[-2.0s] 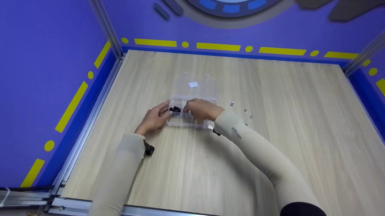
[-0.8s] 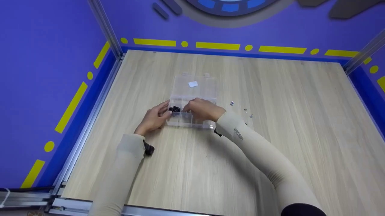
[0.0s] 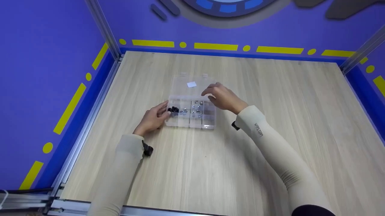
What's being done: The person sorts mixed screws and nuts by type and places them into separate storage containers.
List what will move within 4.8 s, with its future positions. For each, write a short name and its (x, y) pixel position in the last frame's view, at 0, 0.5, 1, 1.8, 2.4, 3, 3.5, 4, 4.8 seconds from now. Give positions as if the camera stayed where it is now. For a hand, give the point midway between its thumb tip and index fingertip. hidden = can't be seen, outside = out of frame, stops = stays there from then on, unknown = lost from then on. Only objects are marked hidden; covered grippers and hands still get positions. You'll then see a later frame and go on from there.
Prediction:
small silver nut: (230, 103) (230, 103) (230, 103) (231, 103) (230, 103) (230, 102) (230, 101) (225, 100) (213, 98)
right hand: (208, 99) (222, 98) (229, 103) (232, 105) (232, 106) (233, 106) (232, 105) (225, 104) (214, 101)

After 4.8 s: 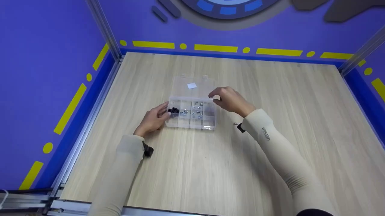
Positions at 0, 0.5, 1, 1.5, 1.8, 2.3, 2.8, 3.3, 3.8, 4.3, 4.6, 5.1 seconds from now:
small silver nut: (214, 99) (204, 103) (195, 105) (192, 106) (187, 109) (186, 112) (186, 112) (185, 112) (185, 112) (185, 112) hidden hidden
right hand: (214, 102) (203, 103) (194, 107) (191, 112) (189, 112) (189, 115) (189, 116) (190, 117) (191, 110) (214, 102) (231, 101) (242, 108)

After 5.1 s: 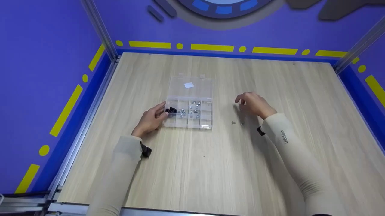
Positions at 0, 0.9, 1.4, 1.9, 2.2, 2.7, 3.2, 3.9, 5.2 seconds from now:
short silver screw: (241, 110) (241, 109) (241, 109) (242, 109) (242, 109) (240, 107) (225, 108) (208, 111) (207, 115)
right hand: (240, 106) (241, 111) (242, 111) (243, 111) (243, 112) (242, 111) (226, 110) (210, 115) (209, 122)

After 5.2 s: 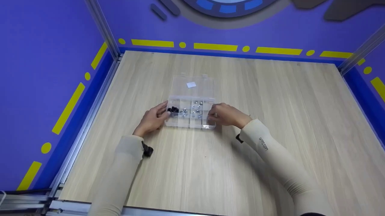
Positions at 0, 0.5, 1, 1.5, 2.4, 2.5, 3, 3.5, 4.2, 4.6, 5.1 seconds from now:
short silver screw: hidden hidden hidden hidden (234, 122) (234, 122) (231, 118) (222, 114) (208, 112) (206, 114) (206, 115)
right hand: (211, 122) (210, 122) (215, 110) (226, 116) (236, 125) (236, 125) (234, 123) (224, 118) (212, 115) (209, 120) (208, 121)

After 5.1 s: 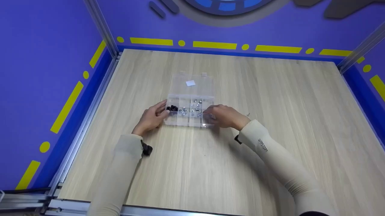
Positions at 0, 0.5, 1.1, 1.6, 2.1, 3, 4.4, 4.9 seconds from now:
short silver screw: (243, 124) (243, 124) (243, 124) (243, 124) (242, 123) (242, 124) (236, 118) (224, 113)
right hand: (208, 120) (207, 120) (218, 113) (238, 121) (244, 126) (244, 127) (238, 122) (226, 117)

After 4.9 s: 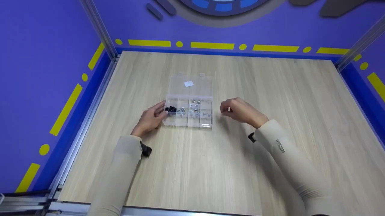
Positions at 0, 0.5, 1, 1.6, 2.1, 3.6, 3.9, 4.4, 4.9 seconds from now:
short silver screw: (223, 113) (213, 108) (206, 108) (205, 112) stops
right hand: (224, 116) (214, 111) (211, 110) (210, 115) (209, 117) (244, 112) (245, 115) stops

